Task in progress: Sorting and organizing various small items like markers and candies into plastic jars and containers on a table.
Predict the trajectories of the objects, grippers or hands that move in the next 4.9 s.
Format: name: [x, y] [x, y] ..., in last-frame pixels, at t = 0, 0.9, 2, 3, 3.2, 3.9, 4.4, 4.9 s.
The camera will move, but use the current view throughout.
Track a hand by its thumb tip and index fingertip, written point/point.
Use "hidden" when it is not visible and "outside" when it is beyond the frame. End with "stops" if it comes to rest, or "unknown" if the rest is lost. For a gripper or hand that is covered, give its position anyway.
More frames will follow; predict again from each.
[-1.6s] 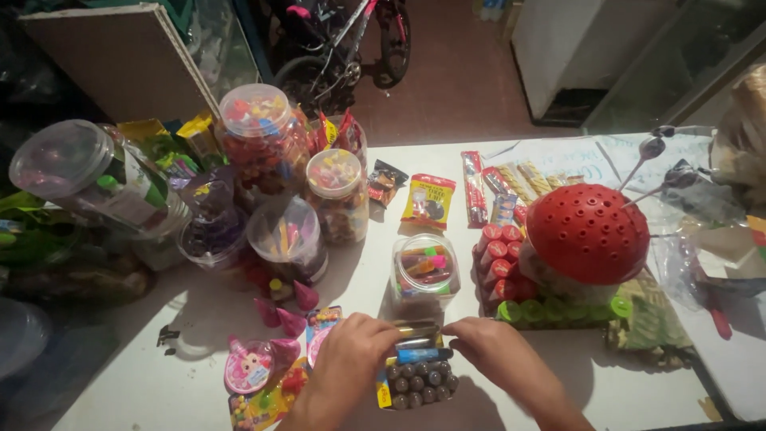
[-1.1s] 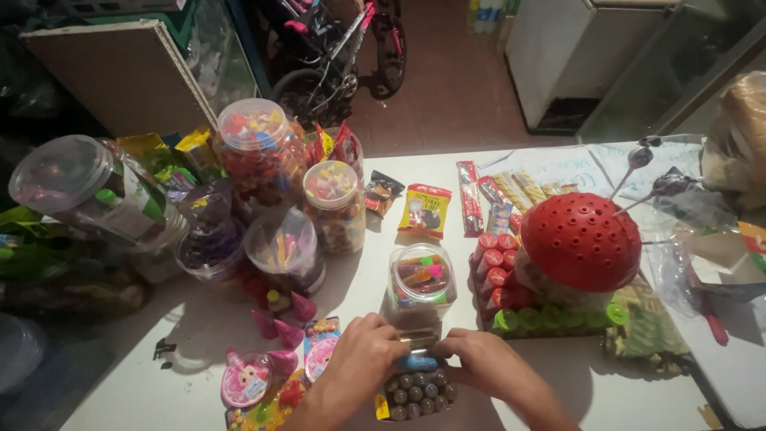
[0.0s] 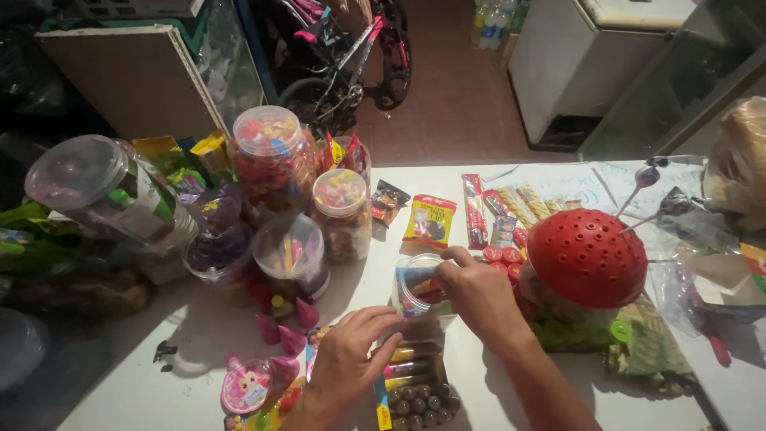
pink-capped candy tube: hidden hidden [444, 287] [421, 295] stops
left hand: [398, 337]/[402, 318] [410, 385]/[405, 372] [422, 424]/[415, 393] [422, 425]/[416, 393] [423, 426]/[417, 392] [421, 414]/[416, 392] [418, 394]/[409, 380] [413, 392]/[407, 375]
right hand: [441, 277]/[450, 281] [442, 412]/[437, 391] [470, 304]/[463, 289] [437, 297]/[446, 298] [437, 293]/[440, 297] [419, 285]/[439, 283] [446, 290]/[445, 292] [433, 286]/[441, 287]

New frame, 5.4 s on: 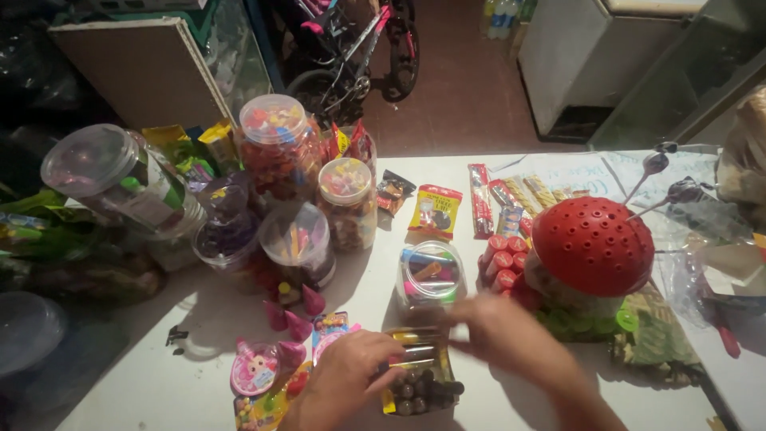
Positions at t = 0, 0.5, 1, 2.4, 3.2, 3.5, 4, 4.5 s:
yellow-capped candy tube: hidden [445, 379] [458, 297] [433, 271] stops
yellow-capped candy tube: hidden hidden hidden hidden [465, 393] [463, 294] [436, 277] hidden
left hand: [403, 368]/[399, 361] [409, 378]/[407, 366] [410, 381]/[407, 367] [407, 385]/[406, 370] [436, 413]/[437, 373] [434, 412]/[434, 371] [428, 374]/[425, 345] [438, 330]/[442, 277]
right hand: [447, 345]/[437, 334] [452, 400]/[448, 394] [481, 310]/[471, 303] [429, 276]/[433, 257] [480, 395]/[477, 395] [491, 317]/[484, 299] [454, 281]/[448, 281] [445, 290]/[444, 290]

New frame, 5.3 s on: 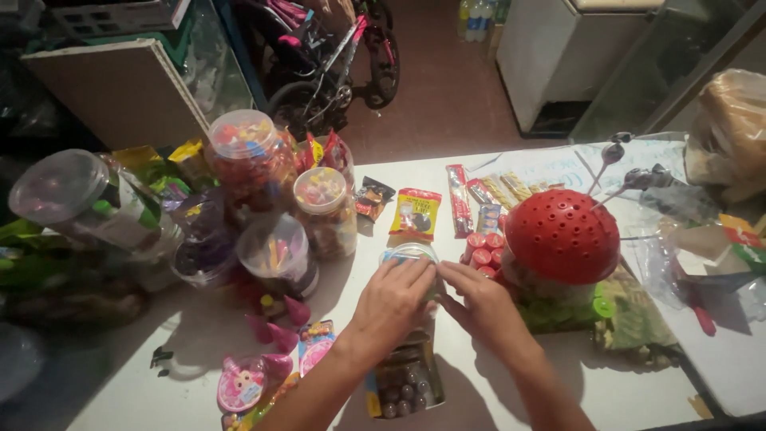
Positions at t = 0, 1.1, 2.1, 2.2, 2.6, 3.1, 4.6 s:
blue marker-shaped candy tube: hidden hidden [429, 372] [431, 364] [440, 273] [399, 258] [412, 262]
left hand: [430, 300]/[435, 268] [372, 346]/[375, 316] [423, 402]/[423, 370] [426, 404]/[422, 367] [421, 402]/[414, 362] [416, 403]/[412, 362] [403, 354]/[395, 321]
right hand: [440, 296]/[436, 267] [419, 402]/[413, 367] [432, 377]/[432, 356] [438, 363]/[439, 341] [435, 280]/[435, 262] [409, 273]/[403, 252] [419, 270]/[430, 257]

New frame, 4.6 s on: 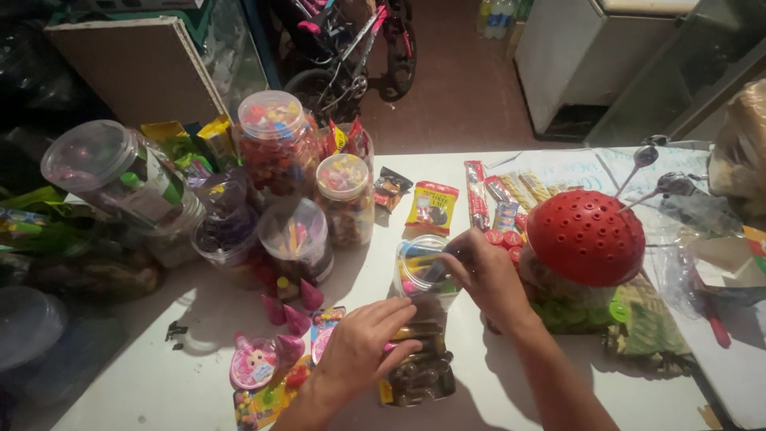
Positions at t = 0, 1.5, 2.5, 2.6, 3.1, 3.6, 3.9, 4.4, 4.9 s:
clear square plastic jar: [426, 273] [426, 273] [426, 273] [426, 273] [426, 273] [426, 273] [430, 274] [410, 260] [413, 263]
yellow-capped candy tube: [424, 260] [424, 260] [424, 260] [424, 260] [424, 260] [424, 260] [430, 258] [409, 251] [413, 253]
yellow-capped candy tube: [432, 268] [432, 268] [432, 268] [432, 268] [432, 268] [432, 268] [433, 269] [401, 257] hidden
blue marker-shaped candy tube: [433, 253] [424, 253] [429, 343] [426, 349] [420, 353] stops
left hand: [420, 343]/[414, 310] [420, 318]/[418, 281] [385, 327]/[389, 304] [387, 334]/[389, 311] [394, 349]/[379, 304] [395, 333]/[382, 297] [434, 311]/[395, 258] [429, 293]/[371, 223] [445, 331]/[410, 250]
right hand: [440, 261]/[451, 249] [419, 268]/[423, 249] [449, 350]/[451, 341] [441, 355]/[441, 343] [454, 370]/[443, 322] [479, 358]/[477, 306] [479, 317]/[476, 271] [458, 335]/[434, 296] [496, 380]/[483, 315]

